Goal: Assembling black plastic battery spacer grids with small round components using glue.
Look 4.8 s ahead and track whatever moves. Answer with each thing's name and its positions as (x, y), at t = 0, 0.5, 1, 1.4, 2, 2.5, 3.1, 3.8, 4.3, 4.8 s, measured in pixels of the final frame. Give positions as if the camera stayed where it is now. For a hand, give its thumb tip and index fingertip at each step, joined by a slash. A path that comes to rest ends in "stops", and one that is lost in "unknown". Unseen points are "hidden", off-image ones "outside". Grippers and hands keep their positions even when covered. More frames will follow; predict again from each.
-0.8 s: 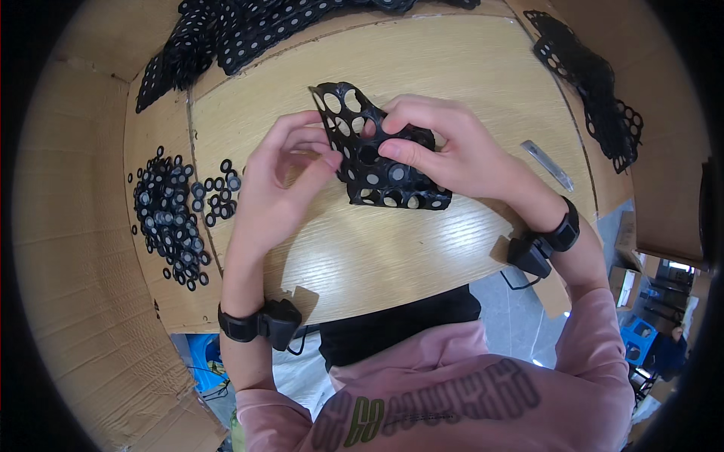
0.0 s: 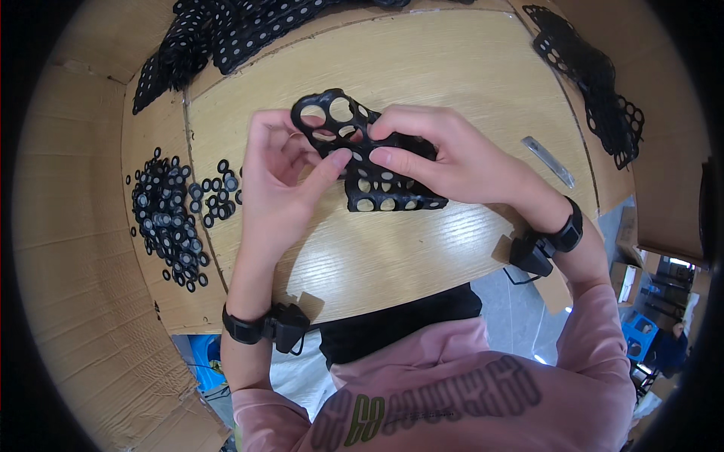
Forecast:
black perforated rubber sheet: (373, 158) (376, 157) (371, 167) (369, 168) (380, 158) (373, 144) (381, 158) (381, 164) stops
left hand: (343, 155)/(306, 119) (357, 166)/(347, 148) (364, 182)/(351, 163) (345, 174)/(333, 178) (231, 157)/(234, 159) (340, 156)/(342, 142) (345, 170)/(340, 161) (342, 159)/(330, 135) (342, 150)/(321, 129) (348, 158)/(332, 146)
right hand: (379, 161)/(375, 142) (380, 156)/(372, 141) (379, 179)/(372, 171) (377, 185)/(374, 175) (391, 128)/(390, 134) (381, 129)/(385, 121) (376, 153)/(401, 122) (380, 152)/(372, 125) (383, 157)/(376, 143) (383, 162)/(375, 144)

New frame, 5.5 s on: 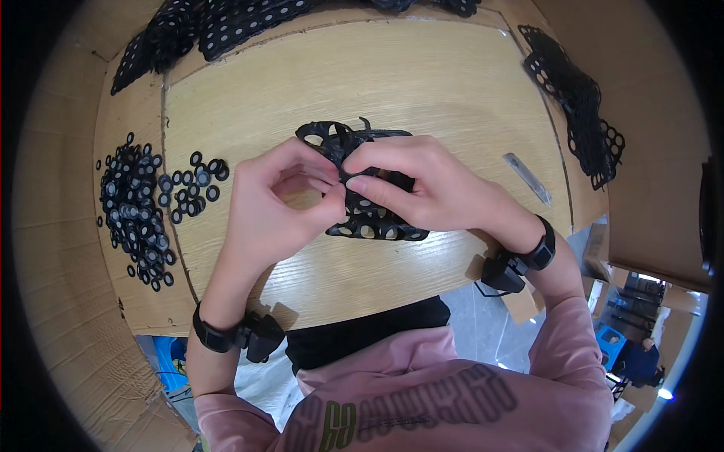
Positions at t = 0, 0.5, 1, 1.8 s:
black perforated rubber sheet: (364, 181) (362, 182) (358, 183) (530, 55)
left hand: (339, 192)/(333, 171) (337, 191)/(323, 180) (318, 177)/(303, 177) (229, 124)/(225, 127)
right hand: (360, 187)/(354, 176) (356, 194)/(352, 185) (362, 196)/(354, 187) (641, 52)/(605, 10)

